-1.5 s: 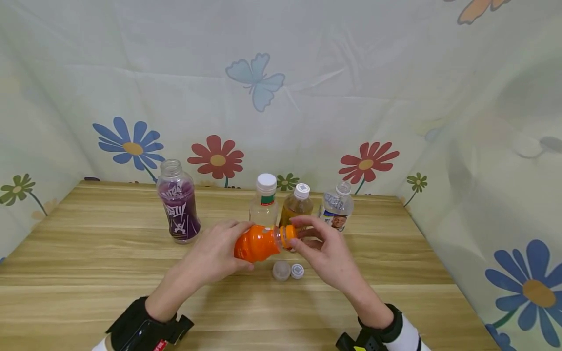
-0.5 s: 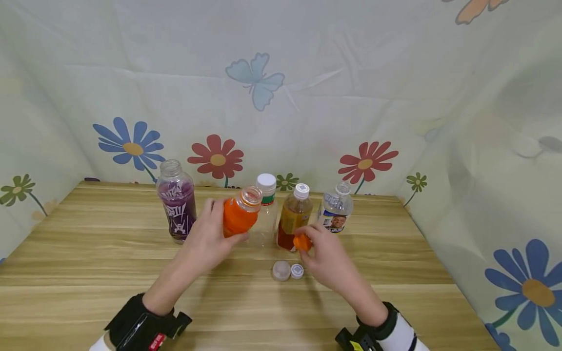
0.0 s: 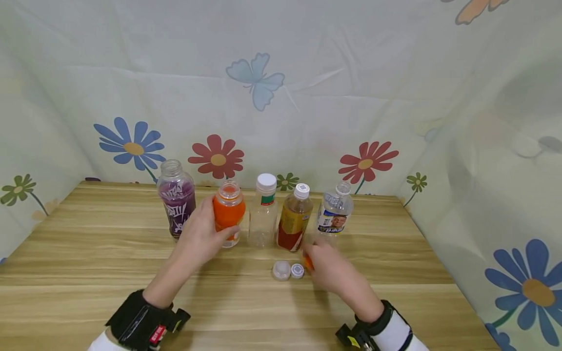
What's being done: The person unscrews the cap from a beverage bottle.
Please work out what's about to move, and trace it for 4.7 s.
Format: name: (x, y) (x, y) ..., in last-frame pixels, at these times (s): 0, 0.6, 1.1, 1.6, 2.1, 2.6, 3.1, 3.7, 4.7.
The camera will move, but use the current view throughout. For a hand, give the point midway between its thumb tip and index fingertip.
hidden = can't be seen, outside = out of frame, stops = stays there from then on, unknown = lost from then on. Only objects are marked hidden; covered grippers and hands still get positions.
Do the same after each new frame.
yellow and red labeled tea bottle: (293, 220) (293, 220) (293, 220) (293, 220) (293, 220) (293, 220) (295, 226) (298, 231) (268, 239)
white tea bottle cap: (302, 190) (302, 190) (302, 190) (302, 190) (302, 190) (302, 190) (307, 196) (321, 199) (305, 219)
left hand: (234, 211) (228, 205) (228, 201) (232, 198) (250, 207) (269, 227) (277, 237) stops
right hand: (314, 263) (314, 264) (306, 240) (309, 213) (306, 195) (301, 195) (307, 197) (317, 198) (301, 219)

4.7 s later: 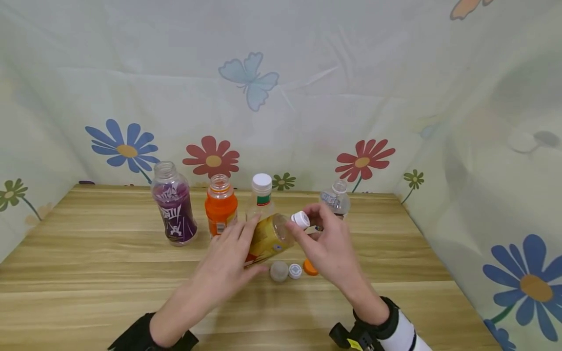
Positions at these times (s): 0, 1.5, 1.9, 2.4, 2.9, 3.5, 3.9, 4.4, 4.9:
yellow and red labeled tea bottle: (263, 241) (257, 241) (257, 242) (255, 242) (256, 243) (255, 242) (255, 242) (252, 242) (248, 241)
white tea bottle cap: (301, 219) (293, 230) (292, 230) (291, 229) (292, 226) (292, 232) (291, 234) (290, 231) (285, 230)
left hand: (271, 239) (262, 239) (262, 241) (258, 242) (261, 243) (260, 242) (261, 241) (257, 242) (253, 240)
right hand: (297, 220) (302, 231) (299, 231) (297, 232) (299, 229) (303, 232) (299, 233) (296, 236) (289, 232)

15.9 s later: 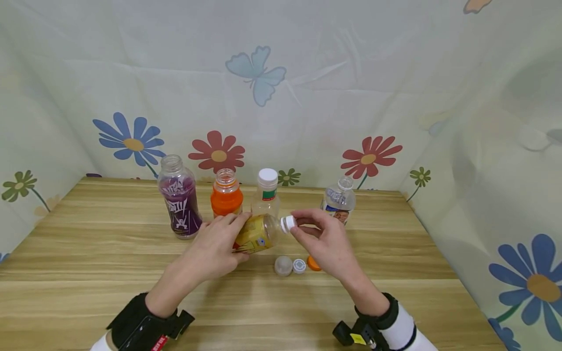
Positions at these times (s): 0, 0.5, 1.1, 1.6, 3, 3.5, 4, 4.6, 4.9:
right hand: (295, 221) (294, 221) (294, 223) (294, 221) (332, 255) (334, 252) (327, 255) (309, 240) (291, 230)

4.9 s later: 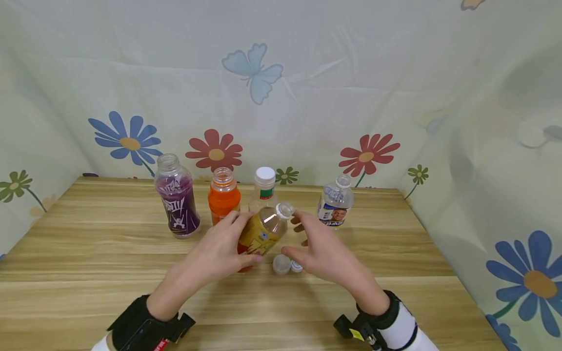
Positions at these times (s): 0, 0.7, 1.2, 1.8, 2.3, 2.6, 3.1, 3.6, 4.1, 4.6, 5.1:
yellow and red labeled tea bottle: (260, 234) (272, 233) (290, 225) (299, 217) stops
clear bottle with green label and white cap: (263, 199) (263, 199) (263, 199) (263, 199) (263, 199) (263, 199) (263, 199) (263, 199) (263, 199) (269, 205) (273, 207)
clear water bottle with picture label: (334, 206) (334, 206) (334, 206) (334, 206) (342, 200) stops
left hand: (265, 235) (269, 235) (265, 227) (264, 228) (264, 228) (264, 227) (264, 225) (266, 219) (270, 206) (270, 200) (273, 205)
right hand: (289, 228) (285, 225) (303, 209) (309, 204) (313, 198) (316, 198) (315, 197) (314, 197) (308, 202) (304, 206) (297, 210)

